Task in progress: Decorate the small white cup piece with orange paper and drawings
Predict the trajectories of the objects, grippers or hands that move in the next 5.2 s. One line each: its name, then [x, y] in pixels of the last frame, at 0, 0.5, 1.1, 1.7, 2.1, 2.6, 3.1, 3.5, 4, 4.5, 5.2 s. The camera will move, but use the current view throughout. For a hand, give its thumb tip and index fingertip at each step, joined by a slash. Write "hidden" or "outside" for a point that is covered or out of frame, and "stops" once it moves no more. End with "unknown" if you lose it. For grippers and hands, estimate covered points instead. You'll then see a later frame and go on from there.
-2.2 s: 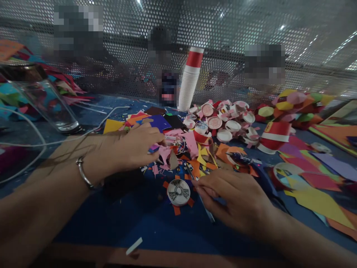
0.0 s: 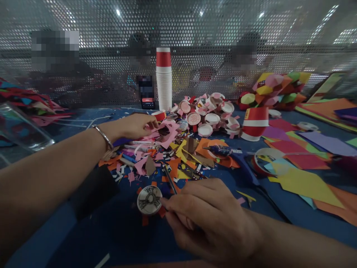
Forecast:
gray marker: hidden hidden hidden hidden hidden hidden hidden [148, 127] [185, 160] [177, 165] [181, 179]
pale pink marker: hidden [142, 139] [135, 145] [143, 126] [179, 141] [185, 153] [166, 137] [169, 139] stops
pinkish-brown marker: [178, 213] [175, 229] [178, 232] [185, 193] [199, 183] [198, 186] [196, 189] [196, 189] [197, 189] [203, 196] [193, 207]
left hand: [150, 132]/[158, 128] [134, 140]/[141, 136] [129, 153]/[135, 146] [148, 134]/[140, 138] [177, 161]/[166, 165] [167, 171]/[163, 171] [141, 145]/[142, 138] [144, 138]/[144, 136] [170, 176]/[170, 167] [164, 173]/[159, 174] [153, 181]/[157, 176]
right hand: [171, 210]/[164, 213] [169, 230]/[170, 240] [168, 228]/[164, 232] [182, 191]/[180, 197] [186, 150]/[190, 165] [179, 154]/[186, 170] [176, 160]/[185, 175] [175, 158]/[185, 174] [178, 154]/[184, 175] [190, 149]/[191, 172] [170, 175]/[187, 196]

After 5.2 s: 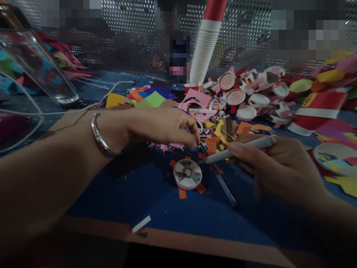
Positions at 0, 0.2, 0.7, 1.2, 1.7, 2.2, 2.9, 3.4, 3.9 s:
small white cup piece with orange tabs and drawings: [187, 174] [189, 174] [190, 173] [191, 174] [194, 176] stops
gray marker: [239, 150] [237, 157] [241, 164] [240, 171] [242, 175] [243, 179] [240, 181] stops
left hand: [193, 150]/[196, 146] [174, 184]/[192, 158] [178, 185]/[195, 164] [181, 187]/[191, 163] [183, 194]/[194, 166] [185, 197]/[195, 168] stops
right hand: [225, 143]/[242, 170] [222, 153]/[243, 179] [225, 160]/[251, 185] [225, 163]/[249, 190] [225, 166]/[247, 194] [229, 167]/[249, 200] [221, 173]/[238, 201] unknown

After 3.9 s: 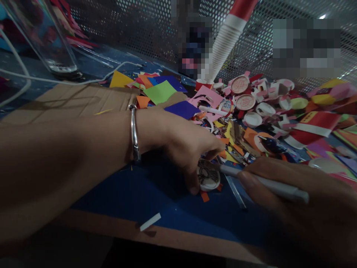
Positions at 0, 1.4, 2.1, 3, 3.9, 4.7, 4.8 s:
gray marker: [262, 183] [258, 179] [264, 183] [268, 187] [265, 194] stops
right hand: [243, 172]/[254, 200] [240, 170]/[250, 197] [244, 171]/[258, 202] [249, 171]/[258, 201] [246, 177]/[260, 207] [243, 181]/[252, 207] [245, 179]/[260, 208]

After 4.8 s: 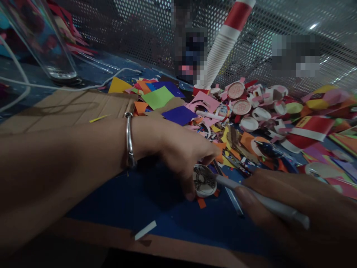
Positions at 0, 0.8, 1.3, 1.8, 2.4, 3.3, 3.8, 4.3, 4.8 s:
gray marker: [260, 200] [267, 200] [251, 191] [251, 187] [246, 184] [252, 186] [251, 185] [251, 183] [248, 185]
right hand: [240, 186]/[256, 215] [246, 187]/[265, 216] [230, 186]/[243, 208] [231, 184]/[248, 210] [228, 181]/[243, 205] [229, 181]/[239, 204] [230, 182]/[240, 206] [230, 180]/[243, 202] [229, 182]/[239, 204]

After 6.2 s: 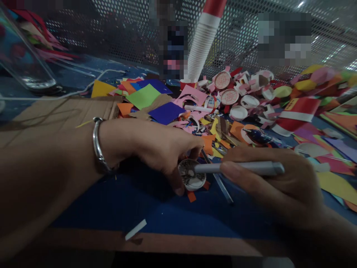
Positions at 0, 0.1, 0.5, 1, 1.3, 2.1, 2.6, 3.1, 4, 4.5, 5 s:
small white cup piece with orange tabs and drawings: [192, 175] [192, 175] [191, 173] [191, 173] [191, 173] [191, 174] [204, 151] [215, 144] [209, 132] [209, 134] [209, 136]
gray marker: [238, 168] [247, 159] [261, 112] [283, 102] [318, 96] [271, 133] [277, 130] [254, 132] [273, 152] [266, 151] [267, 152]
pinkish-brown marker: hidden [257, 191] [253, 157] [247, 135] [222, 69] hidden hidden hidden hidden hidden hidden
right hand: [217, 168]/[234, 191] [230, 152]/[243, 181] [275, 101]/[251, 127] [296, 95]/[266, 111] [332, 84]/[292, 93] [258, 129]/[243, 122] [257, 127]/[248, 114] [226, 136]/[228, 126] [246, 147]/[239, 137] [240, 148]/[235, 139] [241, 148]/[235, 139]

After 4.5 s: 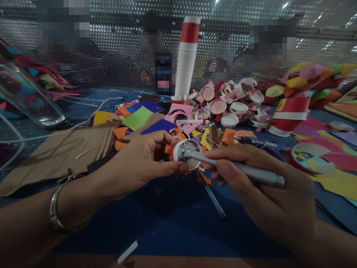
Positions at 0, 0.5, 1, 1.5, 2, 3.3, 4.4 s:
small white cup piece with orange tabs and drawings: [187, 155] [187, 157] [189, 158] [191, 158] [194, 157] [194, 159] [190, 153]
gray marker: [235, 168] [237, 170] [233, 174] [236, 180] [240, 183] [250, 178] [252, 174]
left hand: [194, 168]/[182, 152] [194, 172]/[182, 158] [196, 175]/[185, 161] [199, 177]/[187, 161] [197, 179]/[190, 161] [200, 179]/[190, 162] [194, 170]/[194, 156]
right hand: [215, 166]/[208, 159] [215, 166]/[209, 159] [211, 172]/[204, 166] [211, 173]/[202, 170] [217, 176]/[207, 173] [225, 165]/[214, 166] [227, 162]/[222, 167]

